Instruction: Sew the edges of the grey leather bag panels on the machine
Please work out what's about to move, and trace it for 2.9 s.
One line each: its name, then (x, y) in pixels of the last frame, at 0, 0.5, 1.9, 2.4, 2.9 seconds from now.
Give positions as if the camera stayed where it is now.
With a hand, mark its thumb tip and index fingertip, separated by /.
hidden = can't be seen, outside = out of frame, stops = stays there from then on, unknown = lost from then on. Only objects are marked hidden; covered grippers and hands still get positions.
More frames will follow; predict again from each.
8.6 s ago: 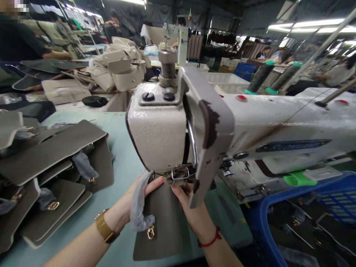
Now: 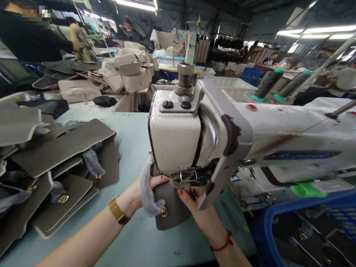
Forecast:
grey leather panel with wrapped handle: (170, 199) (162, 192) (159, 193) (157, 186) (152, 179)
small metal thread snips: (192, 194) (190, 197) (193, 207) (190, 194) (187, 200)
right hand: (180, 190)/(178, 200) (177, 192)/(177, 204) (179, 200)/(178, 221) (177, 188)/(175, 203) (175, 196)/(169, 200)

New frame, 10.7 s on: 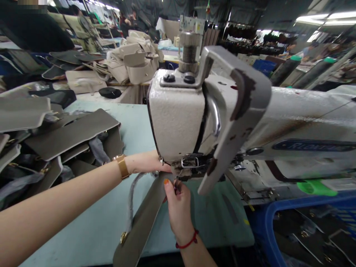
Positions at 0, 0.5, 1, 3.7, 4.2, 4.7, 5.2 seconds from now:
grey leather panel with wrapped handle: (144, 219) (173, 222) (171, 218) (134, 225) (141, 152) stops
grey leather panel with wrapped handle: (73, 133) (73, 133) (73, 133) (73, 133) (74, 127) (89, 169) (141, 222)
small metal thread snips: (177, 186) (189, 184) (188, 185) hidden (145, 183) (167, 233) (177, 261)
right hand: (168, 180)/(170, 195) (176, 183)/(175, 191) (176, 185)/(182, 197) unknown

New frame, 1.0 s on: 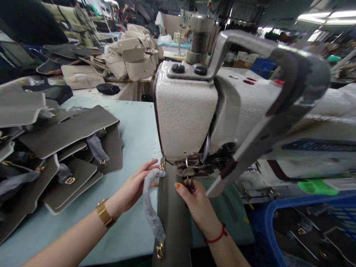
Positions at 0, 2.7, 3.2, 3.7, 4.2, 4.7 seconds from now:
grey leather panel with wrapped handle: (174, 219) (134, 226) (142, 150) stops
grey leather panel with wrapped handle: (71, 131) (71, 131) (71, 124) (87, 168) (141, 220) (136, 224)
small metal thread snips: (189, 184) hidden (145, 182) (169, 232) (179, 261) outside

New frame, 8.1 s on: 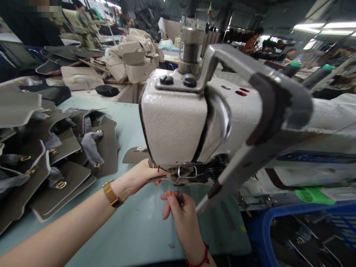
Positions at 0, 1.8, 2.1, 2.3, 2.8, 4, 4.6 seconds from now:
grey leather panel with wrapped handle: (136, 155) (136, 155) (148, 154) (116, 147) (50, 217) hidden hidden
grey leather panel with wrapped handle: hidden (143, 193) (143, 193) (143, 193) (143, 193) (125, 189) (124, 191)
small metal thread snips: (180, 200) (204, 215) (185, 224) (182, 221) (152, 179) hidden (186, 194)
right hand: (170, 190)/(166, 215) (194, 211)/(190, 217) (187, 224)/(184, 222) (177, 218)/(177, 210) (153, 182)/(154, 184) (178, 191)/(172, 199) (176, 188)/(173, 195)

